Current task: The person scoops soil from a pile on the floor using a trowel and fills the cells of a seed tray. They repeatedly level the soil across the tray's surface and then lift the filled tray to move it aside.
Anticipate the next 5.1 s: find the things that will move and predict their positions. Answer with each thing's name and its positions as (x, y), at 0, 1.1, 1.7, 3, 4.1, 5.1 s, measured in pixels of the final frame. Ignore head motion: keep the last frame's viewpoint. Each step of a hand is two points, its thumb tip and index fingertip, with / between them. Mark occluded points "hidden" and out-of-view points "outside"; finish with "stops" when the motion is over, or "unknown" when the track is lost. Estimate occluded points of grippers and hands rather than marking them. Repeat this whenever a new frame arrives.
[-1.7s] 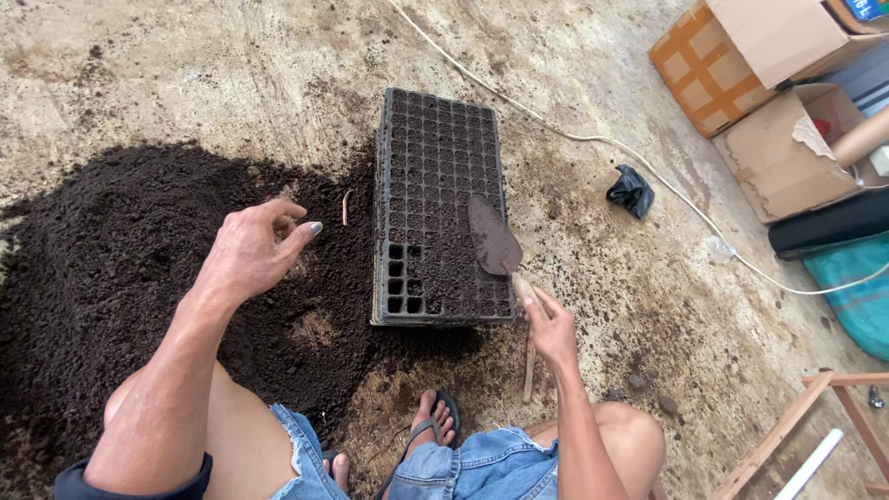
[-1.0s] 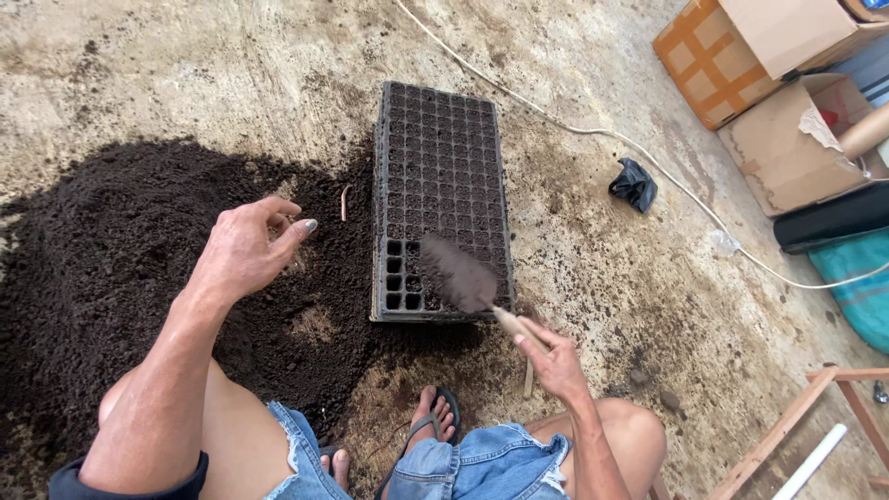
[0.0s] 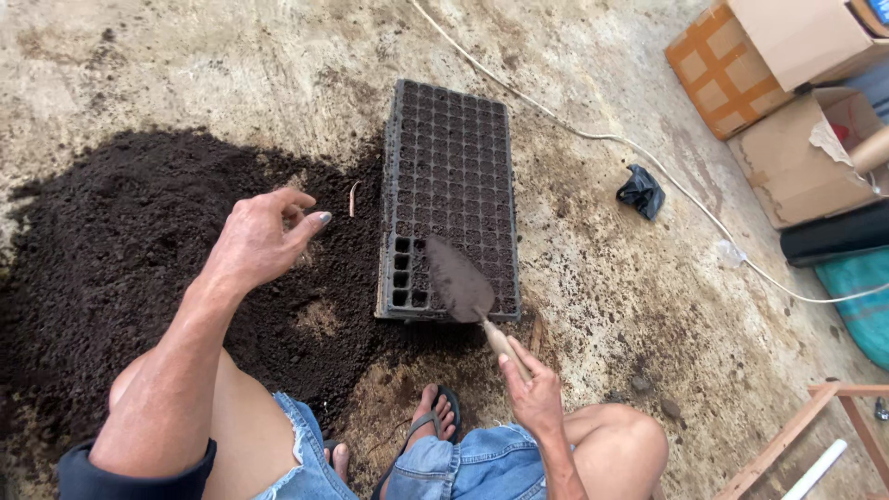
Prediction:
metal trowel with wooden handle: (471, 299) (333, 381) (335, 326) (481, 291) (443, 287) (384, 314)
left hand: (323, 216)/(313, 209) (244, 247)/(239, 234) (292, 226)/(286, 215) (310, 227)/(301, 216) (313, 225)/(303, 215) (320, 226)/(311, 216)
right hand: (503, 362)/(509, 340) (325, 454)/(343, 416) (356, 385)/(354, 355) (476, 351)/(489, 329) (456, 358)/(467, 333) (417, 388)/(420, 365)

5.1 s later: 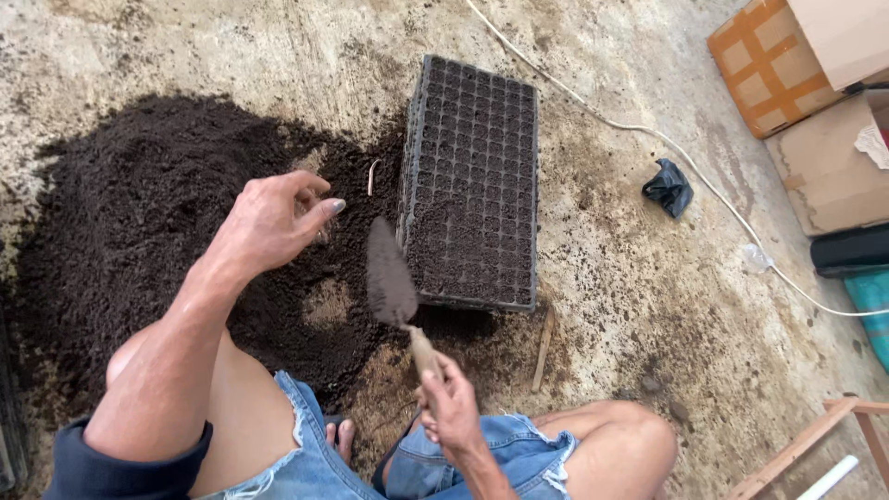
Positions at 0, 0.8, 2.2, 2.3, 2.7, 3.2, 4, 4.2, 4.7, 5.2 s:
metal trowel with wooden handle: (397, 297) (425, 277) (468, 256) (482, 250) (468, 257) (392, 325) (464, 279) (431, 307) (480, 270) (491, 260)
right hand: (426, 373)/(430, 351) (443, 348)/(448, 320) (532, 293)/(528, 273) (539, 296)/(535, 276) (524, 301)/(521, 281) (443, 386)/(431, 381) (500, 329)/(493, 322) (484, 353)/(476, 343) (523, 319)/(516, 311) (529, 311)/(524, 305)

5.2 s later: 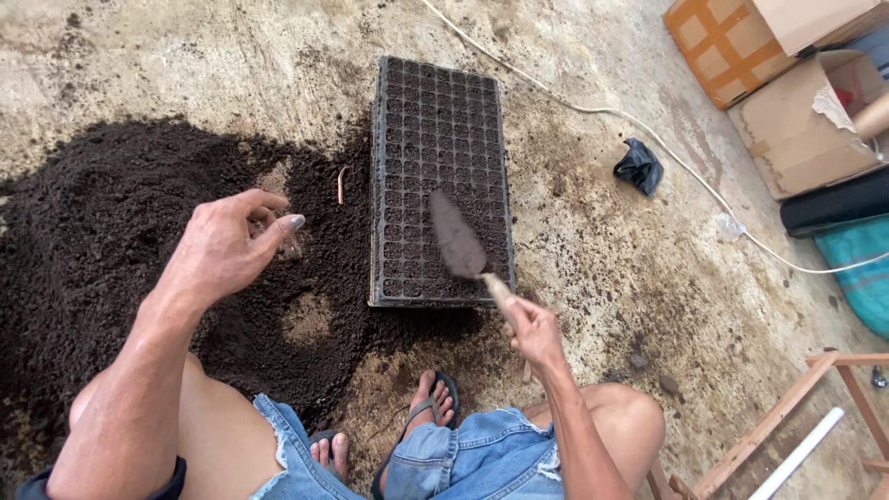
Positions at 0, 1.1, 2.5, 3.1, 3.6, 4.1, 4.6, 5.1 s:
metal trowel with wooden handle: (467, 256) (511, 249) (447, 261) (462, 270) (344, 302) (292, 249) (329, 379) (391, 409)
left hand: (294, 216)/(282, 205) (295, 220)/(288, 207) (301, 217)/(294, 205) (306, 229)/(300, 215) (284, 225)/(276, 208) (130, 284)/(129, 254) (149, 286)/(142, 248) (175, 274)/(167, 238)
right hand: (509, 302)/(504, 298) (533, 302)/(535, 292) (460, 322)/(462, 305) (482, 334)/(492, 315) (369, 379)/(383, 371) (311, 290)/(315, 294) (376, 419)/(367, 393) (435, 395)/(453, 386)

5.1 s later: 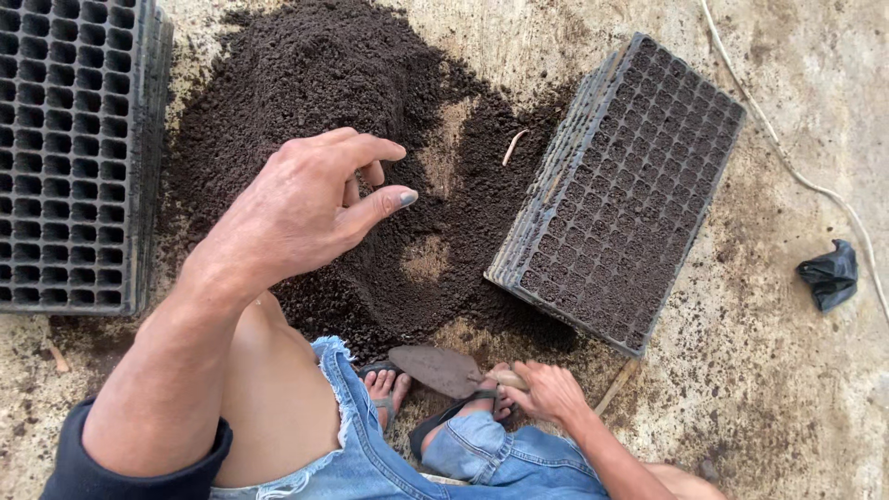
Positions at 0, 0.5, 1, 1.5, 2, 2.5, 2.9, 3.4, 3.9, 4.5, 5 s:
metal trowel with wooden handle: (457, 375) (438, 290) (434, 321) (480, 300) (457, 251) (494, 227) (493, 205) (512, 162) (483, 173) (441, 248) (439, 199)
left hand: (405, 197)/(407, 154) (411, 198)/(412, 156) (424, 201)/(427, 161) (427, 207)/(429, 166) (426, 205)/(432, 165) (424, 208)/(431, 168) (434, 203)/(441, 163) (433, 203)/(441, 163) (410, 193)/(415, 157) (399, 196)/(405, 156) (403, 188)/(407, 148)
right hand: (504, 387)/(522, 387) (475, 313)/(486, 323) (473, 353)/(486, 362) (428, 346)/(465, 327) (411, 298)/(443, 276) (440, 267)/(475, 244) (452, 239)/(469, 227) (470, 190)/(496, 183) (449, 223)/(478, 199) (402, 293)/(424, 258) (418, 244)/(431, 244)

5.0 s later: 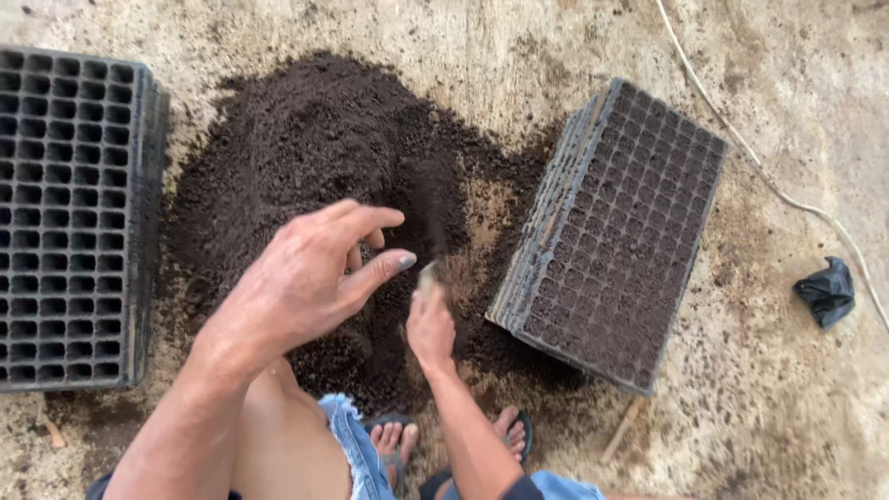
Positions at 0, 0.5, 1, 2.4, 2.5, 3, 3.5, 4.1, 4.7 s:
metal trowel with wooden handle: (436, 246) (450, 210) (418, 215) (423, 208) (439, 194) (426, 232) (416, 264) (421, 291) (445, 268)
left hand: (404, 261)/(405, 220) (390, 259)/(388, 214) (383, 260)/(386, 217) (385, 258)/(388, 219) (385, 261)/(385, 221) (388, 264)/(389, 220) (399, 264)/(400, 224) (404, 264)/(407, 228) (406, 254)/(401, 225)
right hand: (417, 292)/(430, 290) (423, 260)/(442, 242) (403, 264)/(424, 238) (412, 250)/(424, 234) (421, 241)/(438, 227) (411, 276)/(423, 260) (404, 307)/(414, 293) (401, 347)/(417, 327) (435, 319)/(442, 309)

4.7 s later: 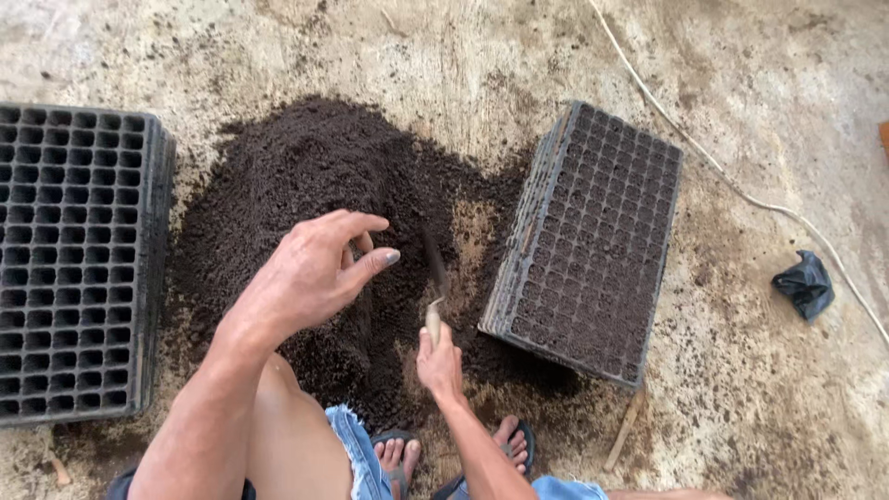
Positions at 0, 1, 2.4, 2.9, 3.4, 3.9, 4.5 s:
metal trowel with wooden handle: (436, 282) (440, 224) (430, 243) (423, 238) (468, 245) (421, 222) (437, 287)
left hand: (392, 249)/(388, 227) (381, 274)/(375, 240) (380, 276)/(375, 243) (377, 279)/(373, 245) (379, 282)/(374, 249) (397, 279)/(393, 245) (389, 286)/(386, 244)
right hand: (429, 330)/(436, 322) (430, 265)/(438, 268) (416, 283)/(427, 292) (407, 277)/(416, 289) (444, 291)/(448, 297) (420, 255)/(428, 250) (431, 309)/(428, 307)

